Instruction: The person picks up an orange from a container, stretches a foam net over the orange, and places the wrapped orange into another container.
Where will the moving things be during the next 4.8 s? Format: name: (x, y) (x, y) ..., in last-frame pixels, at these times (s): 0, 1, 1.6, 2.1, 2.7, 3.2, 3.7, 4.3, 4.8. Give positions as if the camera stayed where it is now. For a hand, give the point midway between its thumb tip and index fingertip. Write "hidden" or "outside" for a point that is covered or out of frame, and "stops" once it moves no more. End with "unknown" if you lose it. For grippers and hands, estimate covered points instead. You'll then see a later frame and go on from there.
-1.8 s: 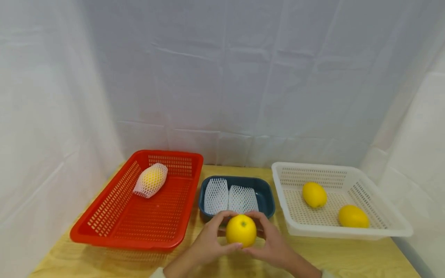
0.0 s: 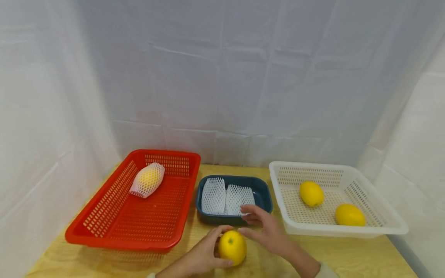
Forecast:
white foam net sleeve: (239, 199) (239, 199) (236, 200) (238, 200) (242, 190) (235, 220) (241, 231) (234, 246) (235, 241)
left hand: (228, 240) (229, 242) (229, 243) (229, 243) (226, 231) (208, 193) (219, 210) (221, 221) (213, 228)
right hand: (233, 215) (230, 193) (233, 199) (238, 196) (241, 185) (234, 207) (235, 206) (236, 215) (239, 231)

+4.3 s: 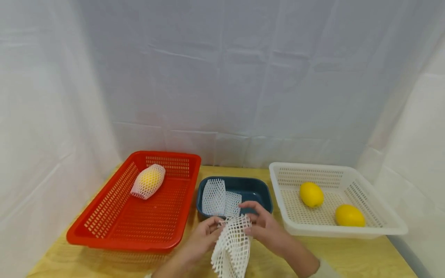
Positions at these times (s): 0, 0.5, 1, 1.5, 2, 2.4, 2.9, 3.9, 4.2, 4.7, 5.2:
yellow-orange citrus fruit: (234, 253) (234, 253) (234, 253) (235, 252) (235, 255) (234, 247) (235, 210) (235, 190) stops
white foam net sleeve: (233, 246) (234, 241) (233, 252) (233, 252) (235, 252) (233, 245) (235, 206) (234, 187) (235, 188) stops
left hand: (221, 222) (214, 229) (212, 249) (212, 248) (215, 244) (216, 236) (216, 203) (219, 181) (218, 183) (218, 186) (218, 180)
right hand: (236, 216) (239, 231) (239, 237) (240, 241) (238, 239) (237, 232) (237, 196) (237, 179) stops

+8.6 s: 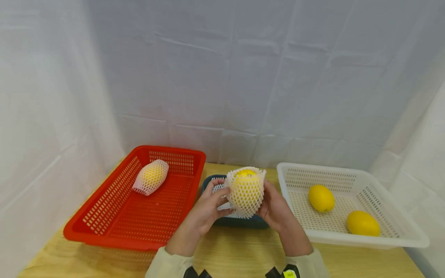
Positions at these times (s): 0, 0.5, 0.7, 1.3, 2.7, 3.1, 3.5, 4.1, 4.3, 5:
yellow-orange citrus fruit: (246, 190) (245, 189) (242, 189) (239, 197) (243, 224) (244, 221) (245, 223) (217, 200) (179, 176) (165, 150)
white foam net sleeve: (245, 193) (245, 193) (243, 192) (240, 202) (243, 227) (244, 224) (245, 226) (216, 203) (178, 177) (165, 151)
left hand: (223, 183) (222, 176) (222, 175) (226, 186) (232, 208) (230, 207) (230, 209) (203, 185) (167, 162) (156, 141)
right hand: (248, 178) (246, 181) (244, 182) (246, 193) (243, 215) (246, 206) (243, 207) (241, 192) (217, 200) (167, 213)

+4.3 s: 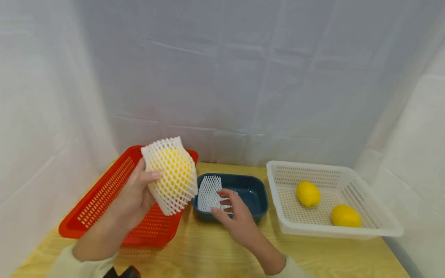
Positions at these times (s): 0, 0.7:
yellow-orange citrus fruit: (171, 174) (158, 150)
white foam net sleeve: (170, 175) (158, 151)
left hand: (160, 161) (149, 141)
right hand: (209, 196) (160, 210)

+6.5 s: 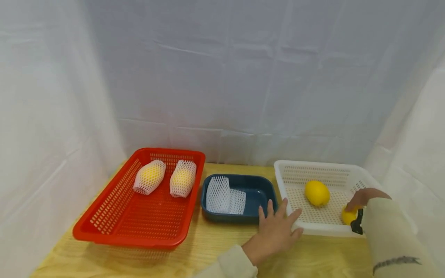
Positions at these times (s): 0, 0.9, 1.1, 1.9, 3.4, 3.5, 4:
yellow-orange citrus fruit: (352, 215) (353, 216) (352, 215) (346, 181) (247, 213) (247, 214) (241, 225)
right hand: (338, 206) (339, 208) (338, 207) (330, 175) (243, 214) stops

